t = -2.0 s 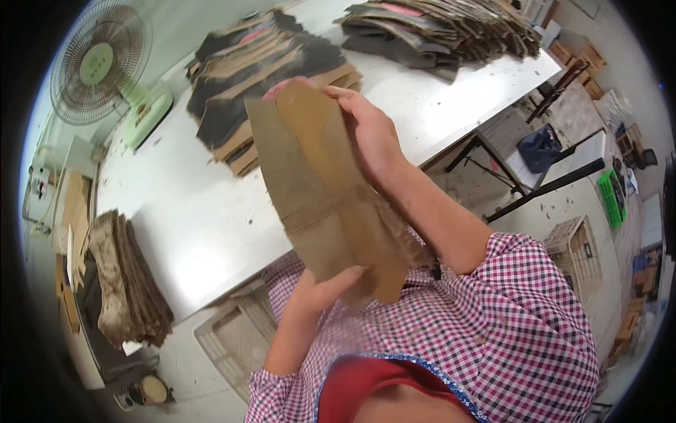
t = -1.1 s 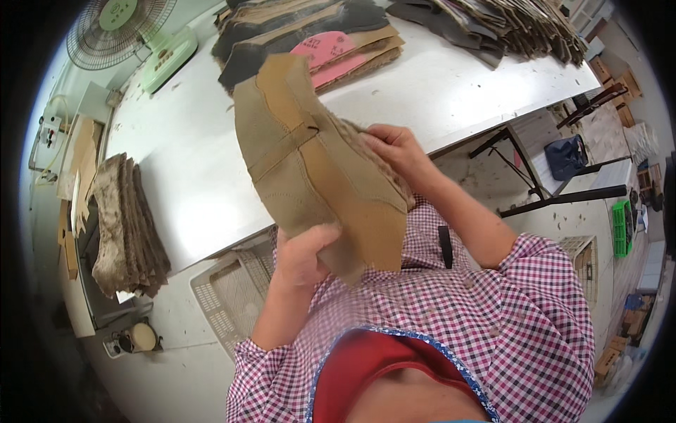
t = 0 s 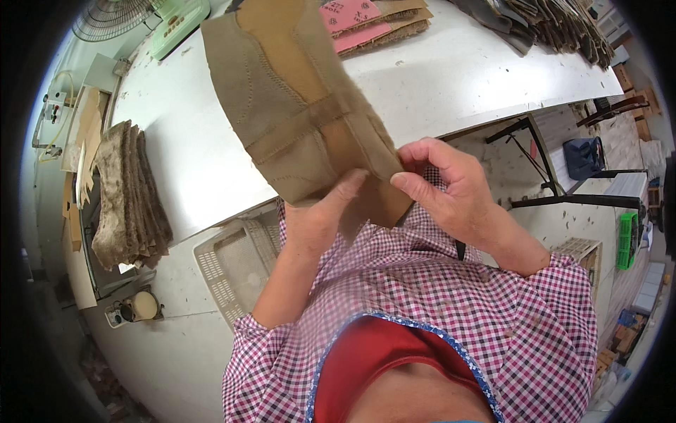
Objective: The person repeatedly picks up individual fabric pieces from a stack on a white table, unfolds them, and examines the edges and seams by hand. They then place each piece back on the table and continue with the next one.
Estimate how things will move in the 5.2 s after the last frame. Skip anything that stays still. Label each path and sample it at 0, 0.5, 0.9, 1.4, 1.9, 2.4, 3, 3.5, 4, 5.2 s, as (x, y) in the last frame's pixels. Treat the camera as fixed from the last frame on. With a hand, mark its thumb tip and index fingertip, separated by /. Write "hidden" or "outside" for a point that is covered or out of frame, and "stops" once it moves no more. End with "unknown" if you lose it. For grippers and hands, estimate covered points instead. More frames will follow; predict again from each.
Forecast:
brown leather shoe upper with fur lining: (308, 114) (322, 114) (338, 105) (364, 100) (356, 86) (352, 126) (351, 139) (349, 141) (400, 121) (381, 136)
left hand: (361, 178)/(350, 152) (372, 186)/(357, 154) (387, 191)/(372, 160) (410, 201)/(396, 174) (379, 196)/(372, 178) (293, 163)/(294, 147) (256, 130)/(276, 130) (274, 141)/(269, 143) (312, 118)/(304, 83) unknown
right hand: (401, 178)/(404, 166) (393, 168)/(394, 158) (405, 163)/(401, 155) (424, 103)/(416, 96) (453, 61)/(445, 49) (403, 73)/(406, 85) (381, 138)/(363, 120) (376, 147)/(363, 121) (337, 167)/(332, 125) (445, 113)/(458, 98)

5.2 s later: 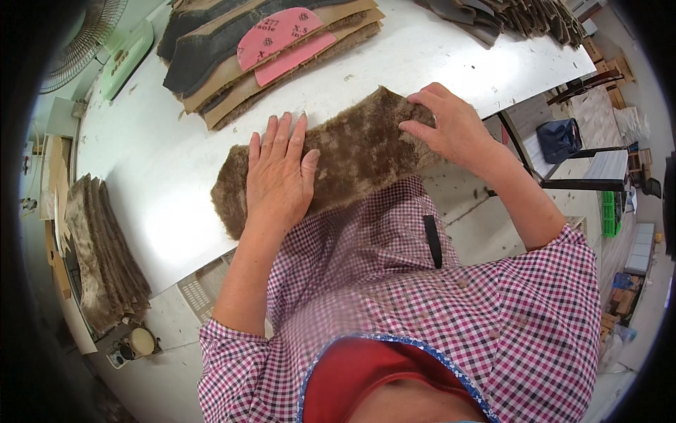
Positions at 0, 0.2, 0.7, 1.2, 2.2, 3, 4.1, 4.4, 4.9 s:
brown leather shoe upper with fur lining: (338, 159) (338, 159) (331, 157) (328, 156) (311, 170) (78, 241) (91, 256) stops
stack of black and tan shoe uppers: (264, 48) (264, 48) (264, 48) (264, 48) (264, 48) (264, 48) (256, 22) (260, 22) (256, 31)
right hand: (405, 125)/(418, 105) (406, 125)/(419, 114) (409, 104)/(421, 104) (404, 95)/(410, 96) (373, 127)/(372, 85) (403, 92)/(398, 74) outside outside (364, 3)/(364, 8)

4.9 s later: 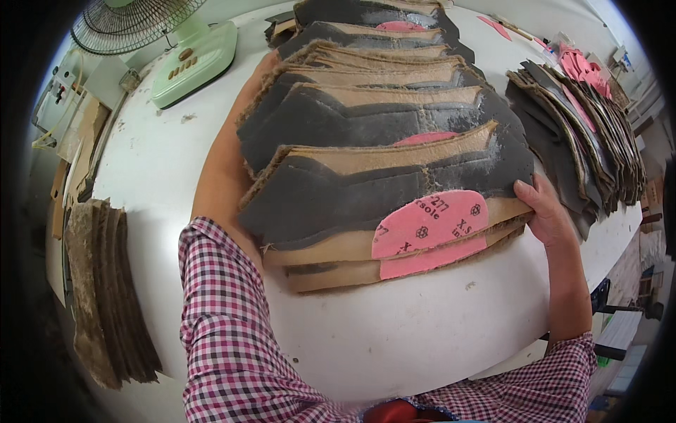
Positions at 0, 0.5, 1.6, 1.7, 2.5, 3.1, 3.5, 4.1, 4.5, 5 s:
stack of black and tan shoe uppers: (382, 153) (414, 191) outside stops
stitched tan leather shoe upper: (386, 206) (386, 206) (407, 266) (410, 269) (395, 228) (359, 417) (341, 397) outside (392, 417) outside
brown fur lining with gray backing: hidden hidden hidden hidden (468, 388) (428, 422) (390, 408) (454, 385) (462, 406) (475, 405)
left hand: (282, 53)/(294, 61) (307, 74)/(314, 80) (299, 269)/(257, 232) (289, 267)/(250, 238) (408, 294)/(429, 262) outside/(435, 397) (392, 422)/(414, 393) outside outside/(406, 406) outside/(417, 415)
right hand: (520, 181)/(502, 163) (526, 230)/(516, 201) (417, 313)/(430, 286) (421, 316)/(434, 289) (509, 381)/(507, 343) outside/(449, 389) outside/(434, 415) (436, 376)/(423, 364) (474, 410)/(484, 398) outside/(457, 422)

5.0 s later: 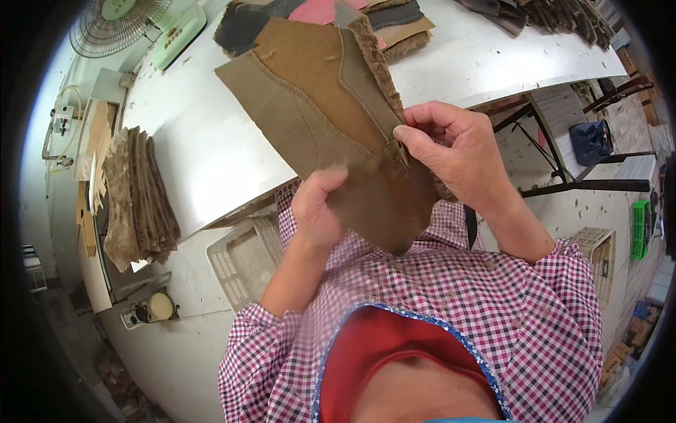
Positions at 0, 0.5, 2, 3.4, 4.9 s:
stitched tan leather shoe upper: (340, 132) (348, 126) (333, 170) (325, 171) (393, 132)
brown fur lining with gray backing: (380, 74) (388, 54) (390, 122) (357, 103) (464, 180)
left hand: (331, 172)/(361, 135) (353, 167)/(359, 133) (268, 152)/(298, 120) (290, 168)/(309, 129) (410, 222)/(412, 181)
right hand: (402, 133)/(399, 127) (412, 108)/(411, 111) (393, 73)/(363, 80) (387, 160)/(395, 148) (428, 17)/(405, 30)

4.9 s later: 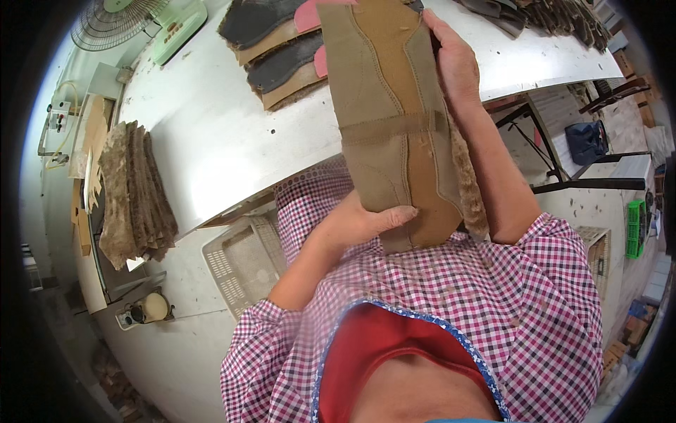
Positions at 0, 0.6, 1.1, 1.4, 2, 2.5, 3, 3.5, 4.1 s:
stitched tan leather shoe upper: (396, 127) (332, 136) (306, 134) (308, 123) (318, 117) (304, 111) (312, 112) (319, 112) (339, 94)
brown fur lining with gray backing: (465, 174) (410, 116) (383, 113) (368, 101) (382, 111) (373, 103) (383, 108) (394, 102) hidden
left hand: (412, 215)/(412, 175) (347, 211)/(349, 163) (338, 188)/(335, 145) (335, 192)/(334, 136) (354, 165)/(342, 133) (355, 161)/(339, 132) (365, 168)/(350, 142) (385, 181)/(371, 158) (408, 190)/(395, 167)
right hand: (432, 17)/(409, 29) (420, 90)/(407, 92) (419, 88)/(418, 76) (397, 154)/(401, 131) (398, 170)/(402, 163) (389, 148)/(400, 131) (392, 146)/(401, 141) (399, 148)/(406, 143) (408, 104)/(409, 104)

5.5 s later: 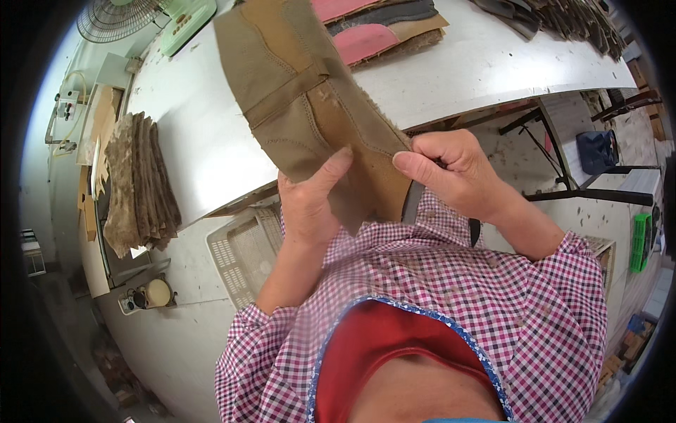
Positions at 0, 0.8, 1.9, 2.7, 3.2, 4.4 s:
brown fur lining with gray backing: (407, 180) (342, 109) (352, 115) (381, 110) (386, 115) (361, 121)
left hand: (343, 150)/(332, 120) (329, 143)/(323, 136) (319, 166)/(308, 143) (322, 95)/(333, 86) (350, 131)/(361, 103) (449, 124)/(446, 82)
right hand: (401, 167)/(421, 174) (346, 151)/(330, 110) (337, 130)/(299, 116) (339, 155)/(314, 134) (482, 84)/(471, 90) (468, 74)/(468, 70)

